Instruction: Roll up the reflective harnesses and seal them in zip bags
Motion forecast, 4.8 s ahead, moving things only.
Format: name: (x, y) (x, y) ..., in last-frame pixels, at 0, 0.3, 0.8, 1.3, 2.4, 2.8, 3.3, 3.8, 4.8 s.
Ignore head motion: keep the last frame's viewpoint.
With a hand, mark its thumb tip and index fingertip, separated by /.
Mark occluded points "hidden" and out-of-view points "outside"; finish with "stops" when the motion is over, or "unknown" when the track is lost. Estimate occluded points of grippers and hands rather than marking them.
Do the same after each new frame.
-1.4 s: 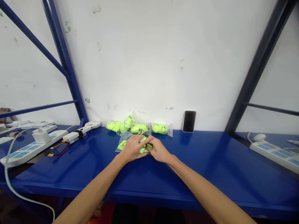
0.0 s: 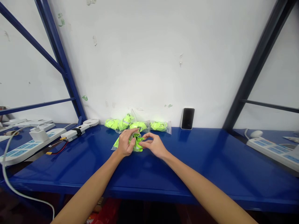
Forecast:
clear zip bag with neon yellow harness: (129, 142) (131, 143) (134, 141) (133, 141) (137, 144) (134, 142) stops
left hand: (135, 138)/(139, 130) (133, 135)/(136, 129) (135, 133)/(140, 132) (141, 137)/(146, 133) (146, 145)/(147, 140) (145, 137)/(142, 141) (146, 134)/(143, 135) (147, 133)/(144, 133) (144, 128)/(144, 135)
right hand: (140, 144)/(142, 139) (142, 149)/(139, 143) (136, 144)/(137, 142) (146, 142)/(144, 144) (143, 144)/(146, 135) (143, 141)/(145, 142) (145, 138)/(145, 141) stops

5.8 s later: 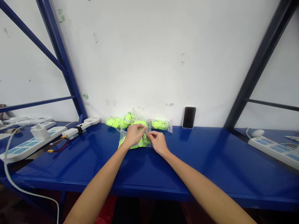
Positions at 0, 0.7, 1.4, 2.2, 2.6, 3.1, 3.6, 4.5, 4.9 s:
left hand: (146, 128)/(147, 130) (147, 128)/(148, 131) (146, 131)/(146, 130) (145, 128)/(146, 129) (145, 129)/(146, 128) (145, 132)/(142, 135) stops

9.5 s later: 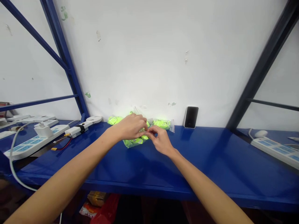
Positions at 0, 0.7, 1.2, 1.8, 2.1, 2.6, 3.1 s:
clear zip bag with neon yellow harness: (135, 138) (131, 138) (133, 139) (135, 139) (135, 138) (138, 135) (147, 139)
left hand: (145, 131)/(144, 132) (139, 130)/(136, 133) (144, 131)/(143, 133) (148, 132)/(146, 134) (147, 132)/(145, 134) (144, 123)/(143, 122) (141, 129)/(143, 128)
right hand: (146, 133)/(146, 134) (147, 138)/(146, 138) (150, 136)/(149, 136) (151, 135)/(150, 138) (150, 136)/(149, 138) (152, 133)/(151, 136) (157, 129)/(157, 135)

